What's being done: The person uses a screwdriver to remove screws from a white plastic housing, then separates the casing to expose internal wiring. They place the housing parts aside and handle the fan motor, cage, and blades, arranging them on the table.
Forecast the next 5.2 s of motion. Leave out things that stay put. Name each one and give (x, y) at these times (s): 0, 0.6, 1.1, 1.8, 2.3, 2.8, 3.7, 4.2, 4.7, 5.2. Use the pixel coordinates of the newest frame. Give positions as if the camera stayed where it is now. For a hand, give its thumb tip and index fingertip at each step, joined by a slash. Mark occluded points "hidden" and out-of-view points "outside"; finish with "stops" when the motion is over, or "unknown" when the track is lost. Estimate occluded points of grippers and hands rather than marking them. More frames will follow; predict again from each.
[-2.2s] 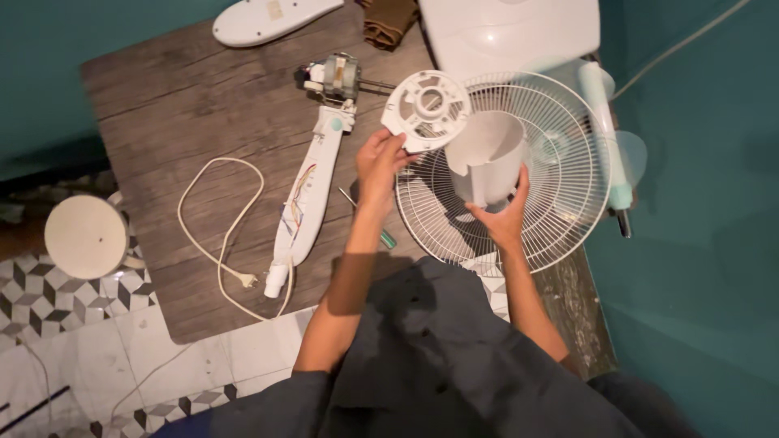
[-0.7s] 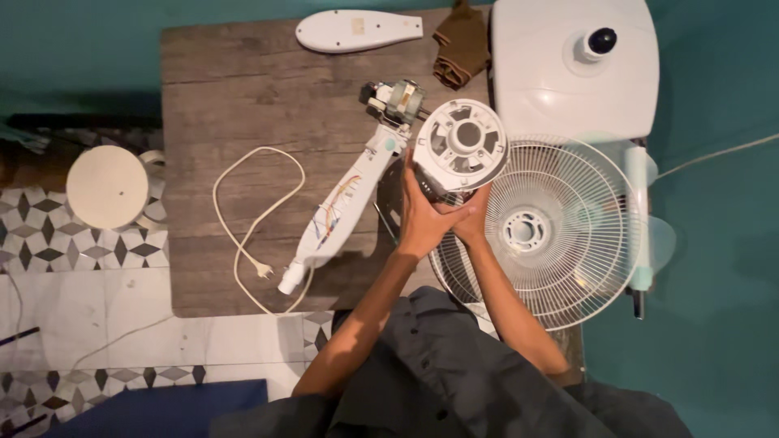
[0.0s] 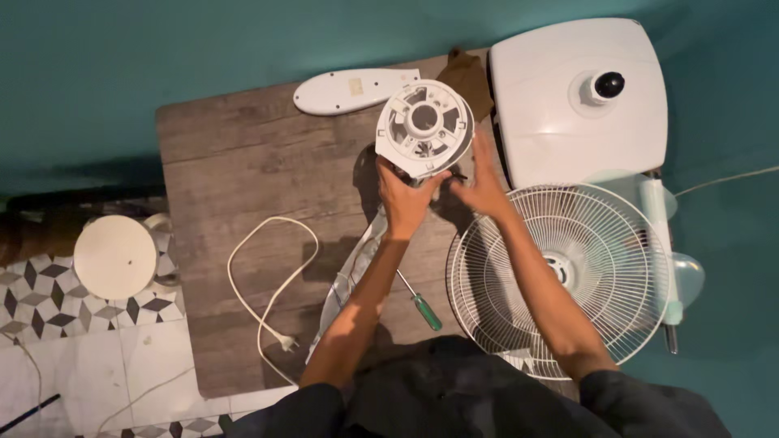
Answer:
round white slotted motor plate: (422, 124) (435, 51) (455, 29) (468, 23) (460, 20) (451, 17) (415, 58) stops
white cup-shaped motor housing: (428, 163) (436, 89) (450, 67) (467, 59) (466, 56) (460, 55) (467, 72) stops
brown cloth: (469, 80) (479, 113) (490, 144) (457, 231) (463, 223) (466, 216) (465, 223) (460, 235) (453, 238) (404, 289)
left hand: (448, 173)/(392, 145) (453, 99)/(402, 71) (467, 78)/(417, 52) (480, 71)/(431, 49) (472, 74)/(429, 51) (459, 85)/(413, 43) (424, 106)/(393, 82) (412, 111)/(394, 91) (408, 187)/(393, 162) (407, 318)/(400, 274)
right hand: (448, 183)/(469, 130) (454, 127)/(460, 97) (494, 160)/(506, 143) (467, 244)/(473, 224) (473, 238)/(479, 219) (477, 236)/(484, 217) (473, 251)/(481, 234) (467, 266)/(475, 249) (459, 271)/(468, 253) (407, 318)/(404, 292)

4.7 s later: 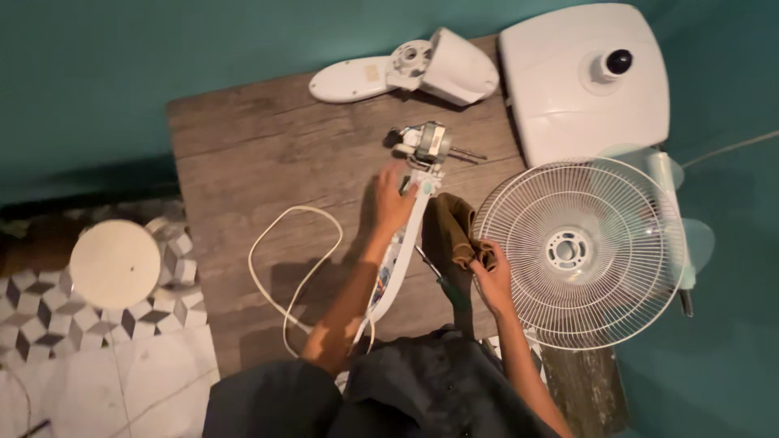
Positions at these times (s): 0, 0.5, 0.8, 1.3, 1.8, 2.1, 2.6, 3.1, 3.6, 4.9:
brown cloth: (460, 234) (416, 288) (407, 332) (303, 379) (274, 394) (300, 399) (294, 399) (248, 354) (251, 335) (251, 335)
left hand: (416, 185)/(401, 163) (426, 307)/(416, 267) (404, 333)/(394, 306) (296, 394)/(286, 384) (281, 394)/(260, 402) (274, 383)/(253, 398) (248, 394)/(237, 390) (278, 340)/(271, 325) (343, 291)/(328, 274) (522, 220)/(524, 189)
right hand: (470, 261)/(477, 243) (424, 310)/(419, 284) (420, 344)/(414, 316) (476, 324)/(464, 308) (475, 315)/(466, 301) (442, 322)/(435, 308) (425, 323)/(418, 308) (416, 315)/(410, 300) (479, 302)/(475, 290) (668, 258)/(683, 246)

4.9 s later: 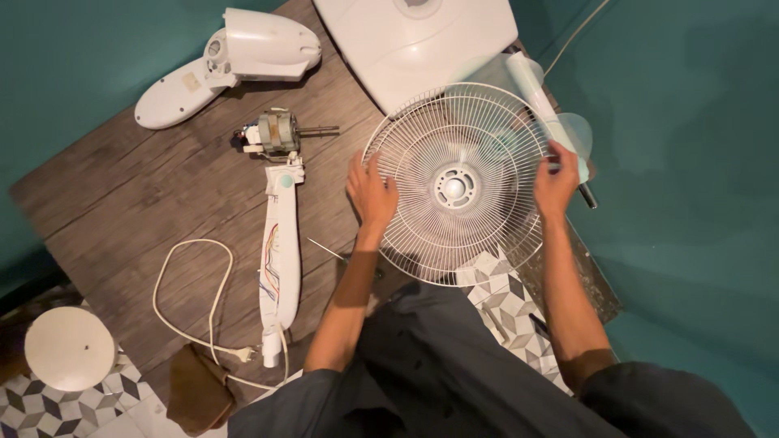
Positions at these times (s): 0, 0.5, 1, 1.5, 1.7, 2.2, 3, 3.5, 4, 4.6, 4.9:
white wire fan cage: (455, 185) (461, 179) (453, 175) (403, 155) (390, 144) (372, 136) (369, 142) (369, 143) (365, 148) (359, 142) (347, 141)
black round blade cap: outside outside outside outside outside outside outside (516, 132) (506, 134) stops
left hand: (390, 179)/(375, 151) (370, 187)/(362, 177) (356, 185)/(359, 181) (303, 198)/(305, 187) (293, 195)/(297, 186) (281, 192)/(284, 184) (277, 194)/(280, 187) (282, 197)/(283, 189) (280, 202)/(282, 193) (274, 206)/(275, 197) (267, 214)/(268, 204)
right hand: (542, 160)/(550, 143) (549, 171)/(568, 152) (548, 160)/(560, 144) (509, 118)/(511, 101) (492, 90)/(491, 75) outside outside (507, 141)/(524, 122) (500, 144)/(513, 121) (490, 120)/(499, 100) (444, 73)/(446, 52)

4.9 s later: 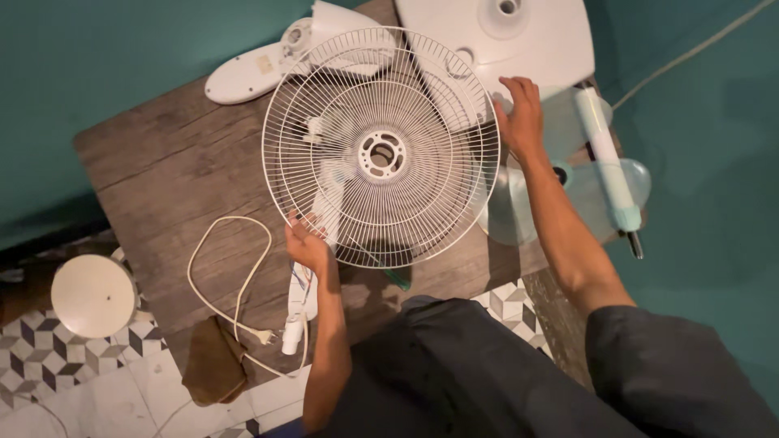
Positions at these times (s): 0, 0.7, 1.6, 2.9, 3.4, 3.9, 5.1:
white wire fan cage: (382, 152) (353, 156) (344, 153) (199, 179) (202, 177) (202, 175) (174, 151)
white plastic ring nut: (459, 62) (454, 62) (326, 167) (181, 162) stops
white power cord with plug: (235, 290) (235, 290) (235, 290) (235, 290) (233, 296) (249, 298) (236, 274)
left hand: (292, 221)/(294, 209) (277, 240)/(279, 228) (260, 246)/(258, 234) (122, 278)/(132, 270) (124, 274)/(135, 263) (128, 270)/(138, 261) (216, 219)/(165, 234)
right hand: (496, 102)/(503, 81) (455, 74)/(456, 46) (325, 186)/(314, 153) (277, 177)/(277, 172) (265, 239)/(254, 229) (280, 266)/(263, 263) (282, 254)/(272, 246)

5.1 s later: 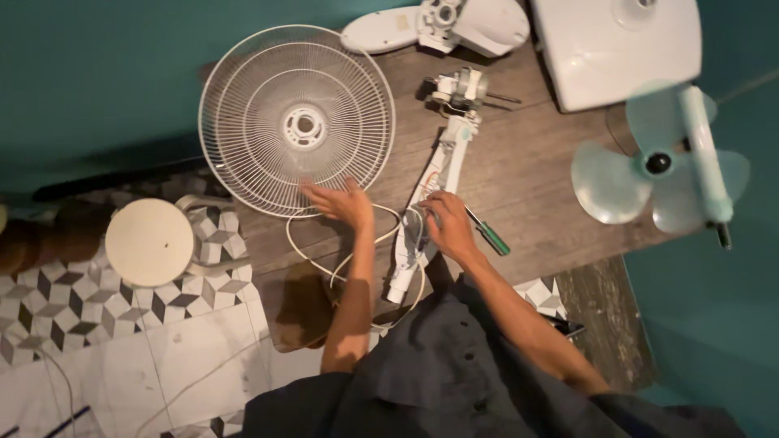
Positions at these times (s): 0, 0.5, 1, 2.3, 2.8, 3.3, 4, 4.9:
black round blade cap: (658, 163) (658, 163) (658, 163) (658, 163) (642, 171) (624, 167) (615, 159) (588, 190)
translucent green fan blades: (656, 164) (656, 164) (656, 164) (685, 170) (667, 166) (640, 163) (669, 153) (652, 179)
left hand: (350, 177)/(301, 181) (476, 180)/(437, 155) (511, 179)/(480, 154) (617, 182)/(595, 160) (646, 199)/(637, 152) (637, 180)/(639, 141) (666, 164)/(678, 130) (663, 192)/(671, 155)
right hand: (429, 216)/(424, 205) (517, 227)/(513, 218) (600, 216)/(596, 208) (677, 186)/(708, 158) (665, 174)/(688, 154) (662, 167)/(675, 154) (682, 160)/(704, 137) (686, 206)/(691, 198)

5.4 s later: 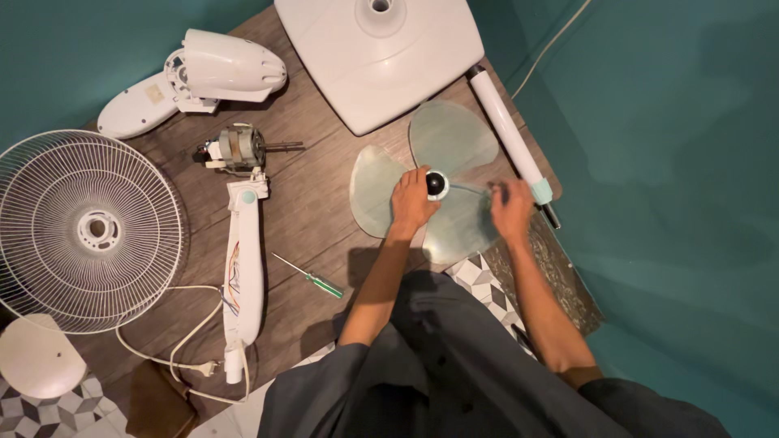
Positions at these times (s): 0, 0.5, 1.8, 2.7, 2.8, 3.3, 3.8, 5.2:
translucent green fan blades: (433, 186) (436, 185) (438, 161) stops
white stand pole with mint collar: (511, 139) (514, 136) outside outside outside outside outside outside
left hand: (437, 204)/(429, 168) (439, 204)/(430, 163) outside outside outside outside outside (380, 116)/(367, 93)
right hand: (495, 188)/(500, 181) (524, 189)/(543, 167) outside outside outside outside outside (431, 50)/(439, 29)

